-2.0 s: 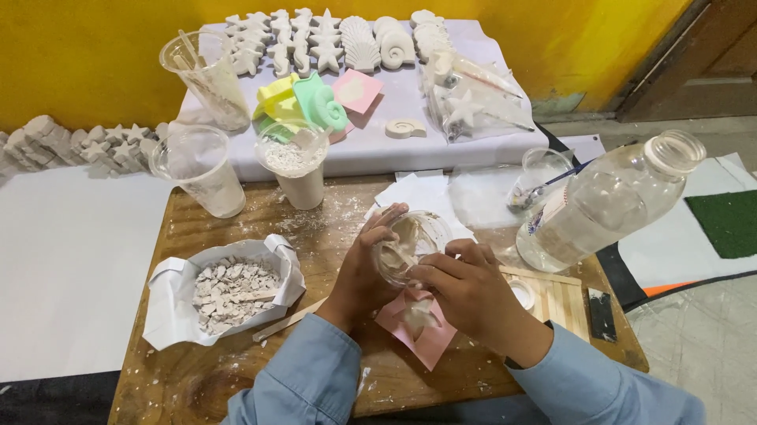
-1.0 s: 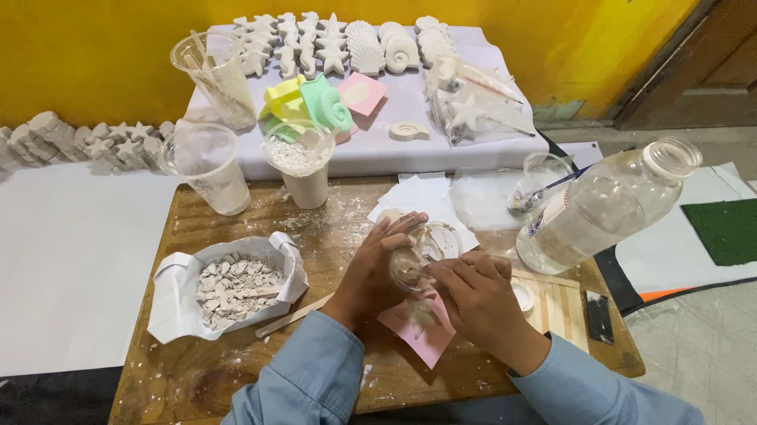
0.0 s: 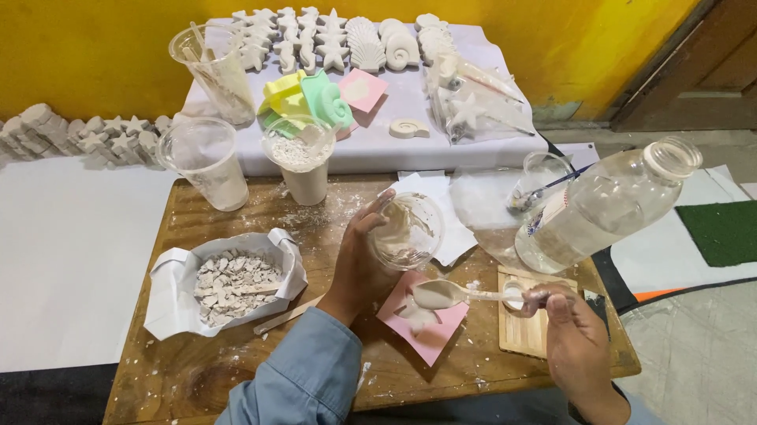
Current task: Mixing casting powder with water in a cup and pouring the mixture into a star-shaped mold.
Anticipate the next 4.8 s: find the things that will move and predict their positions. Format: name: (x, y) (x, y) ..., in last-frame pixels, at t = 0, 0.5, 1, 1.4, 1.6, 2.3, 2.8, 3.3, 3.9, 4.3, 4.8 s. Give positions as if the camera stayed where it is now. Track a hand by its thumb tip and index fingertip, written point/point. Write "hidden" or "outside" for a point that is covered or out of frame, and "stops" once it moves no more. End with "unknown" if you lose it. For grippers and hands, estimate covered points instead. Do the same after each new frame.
clear plastic cup of plaster mixture: (403, 233) (399, 230) (414, 246) (422, 252) (423, 256) (426, 256) (421, 245) (411, 239) (414, 241) (424, 254) (425, 255)
plastic spoon: (467, 294) (452, 316) (467, 268) (424, 256) (425, 258) (444, 257) (456, 257) (467, 304) (473, 304) (426, 260) (430, 258)
left hand: (425, 271)/(386, 223) (419, 259)/(384, 221) (425, 276)/(396, 240) (432, 280)/(406, 248) (436, 284)/(408, 247) (438, 286)/(414, 249) (430, 272)/(407, 234) (429, 272)/(392, 231) (427, 271)/(395, 241) (438, 283)/(409, 252) (430, 275)/(413, 248)
right hand: (559, 297)/(530, 303) (518, 355)/(497, 343) (536, 309)/(513, 303) (434, 282)/(427, 277) (448, 273)/(438, 266) (437, 281)/(425, 275) (527, 258)/(513, 259) (555, 341)/(528, 334) (547, 362)/(528, 354) (449, 269)/(428, 275) (449, 272)/(437, 275)

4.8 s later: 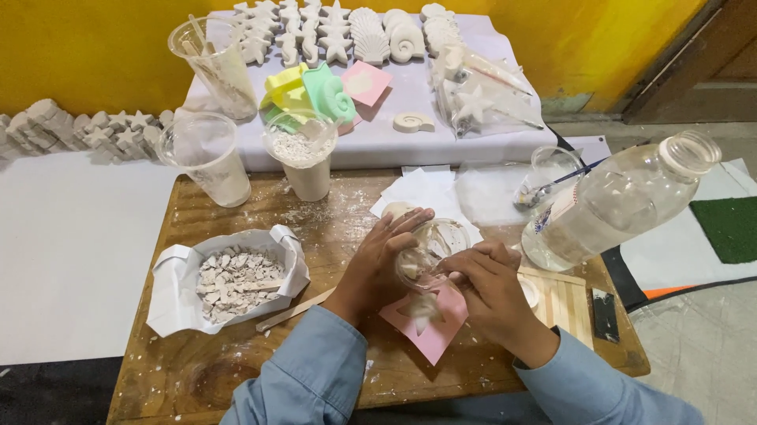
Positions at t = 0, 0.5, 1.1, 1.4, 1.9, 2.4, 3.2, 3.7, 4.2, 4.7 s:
clear plastic cup of plaster mixture: (429, 253) (428, 242) (387, 215) (373, 204) (366, 196) (377, 196) (374, 188) (373, 153) stops
plastic spoon: (433, 260) (460, 272) (472, 279) (459, 319) (460, 320) (481, 284) (379, 157) stops
pink star-shaped silicone mold: (425, 316) (425, 316) (425, 316) (425, 316) (425, 316) (425, 316) (425, 316) (425, 316) (425, 316) (418, 295)
left hand: (435, 273)/(417, 245) (442, 274)/(416, 231) (399, 239)/(363, 200) (394, 237)/(343, 190) (387, 230)/(332, 189) (395, 231)/(341, 189) (385, 222)/(339, 186) (367, 223)/(355, 206) (354, 214)/(379, 242) (390, 288)/(388, 294)
right hand: (454, 270)/(441, 273) (543, 285)/(511, 289) (554, 283)/(542, 282) (533, 361)/(510, 351) (522, 370)/(506, 352) (574, 330)/(544, 318) (356, 212)/(379, 155) (347, 176)/(391, 124) (462, 272)/(455, 260) (449, 273)/(438, 263)

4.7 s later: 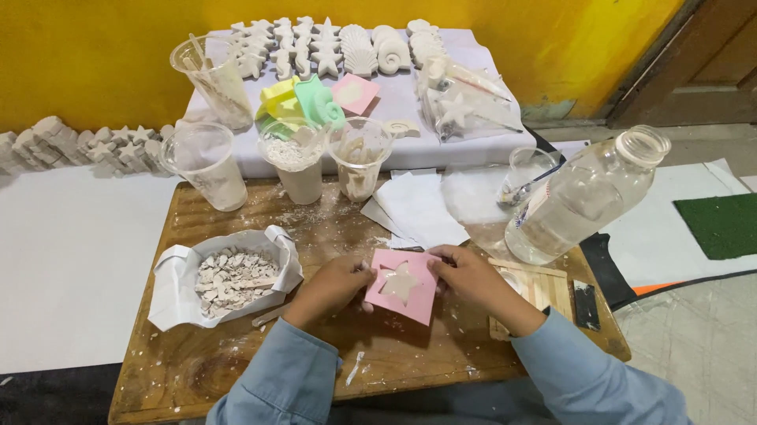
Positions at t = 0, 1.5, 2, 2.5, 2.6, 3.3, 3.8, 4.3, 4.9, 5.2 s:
pink star-shaped silicone mold: (402, 284) (391, 288) (391, 288) (381, 310) (378, 311) (386, 300) (394, 289) (388, 286) (392, 290) (393, 290)
wooden popsicle stick: (251, 283) (251, 283) (251, 283) (241, 276) (240, 274) (228, 264) (283, 216) (388, 242) (390, 256) (391, 260)
left hand: (378, 281)/(376, 288) (359, 273)/(366, 282) (364, 269)/(363, 277) (353, 255)/(356, 252) (346, 252)/(349, 250) (351, 254)/(352, 261) (363, 258)/(362, 271) (362, 266)/(370, 277) (363, 267)/(364, 280) (360, 271)/(361, 285)
right hand: (433, 266)/(424, 258) (418, 272)/(409, 271) (428, 258)/(423, 252) (270, 267)/(272, 268) (261, 272)/(265, 274) (262, 256)/(265, 256) (317, 231)/(296, 219) (417, 255)/(406, 245) (425, 257)/(408, 252) (429, 261)/(410, 254)

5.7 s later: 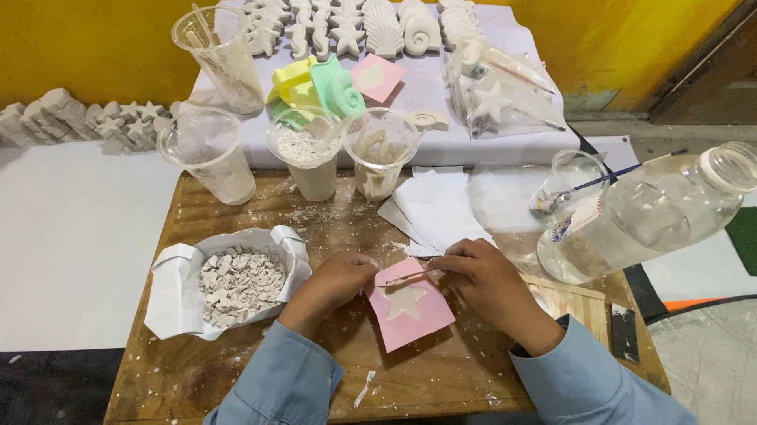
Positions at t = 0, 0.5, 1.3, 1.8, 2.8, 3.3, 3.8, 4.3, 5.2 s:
pink star-shaped silicone mold: (407, 303) (407, 302) (400, 324) (405, 299) (405, 303) (405, 301) (405, 297) (407, 292) (407, 290)
wooden popsicle stick: (409, 277) (410, 274) (319, 273) (249, 273) stops
left hand: (372, 277)/(373, 292) (372, 277)/(376, 289) (382, 272)/(381, 286) (385, 262)/(378, 279) (391, 265)/(381, 279) (388, 267)/(380, 277) (394, 272)/(382, 288) (388, 281)/(384, 293) (366, 288)/(365, 292)
right hand: (451, 273)/(432, 268) (447, 274)/(432, 266) (268, 272)/(251, 251) (453, 275)/(443, 257) (442, 291)/(432, 275) (438, 296)/(427, 279) (441, 283)/(431, 268) (441, 284)/(435, 266) (436, 283)/(427, 257)

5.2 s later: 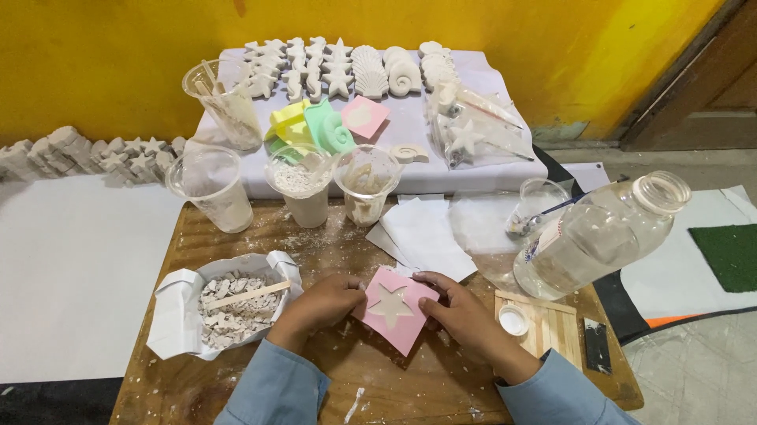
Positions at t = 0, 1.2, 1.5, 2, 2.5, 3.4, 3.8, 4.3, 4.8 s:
left hand: (357, 307)/(355, 311) (360, 293)/(356, 302) (353, 299)/(353, 312) (360, 297)/(360, 312) (365, 296)/(367, 304) (369, 302)/(370, 312) (367, 300)/(370, 308) stops
right hand: (420, 300)/(412, 277) (420, 299)/(413, 274) (422, 299)/(416, 273) (421, 303)/(417, 270) (429, 301)/(422, 264) (428, 309)/(421, 271) (430, 309)/(422, 270) stops

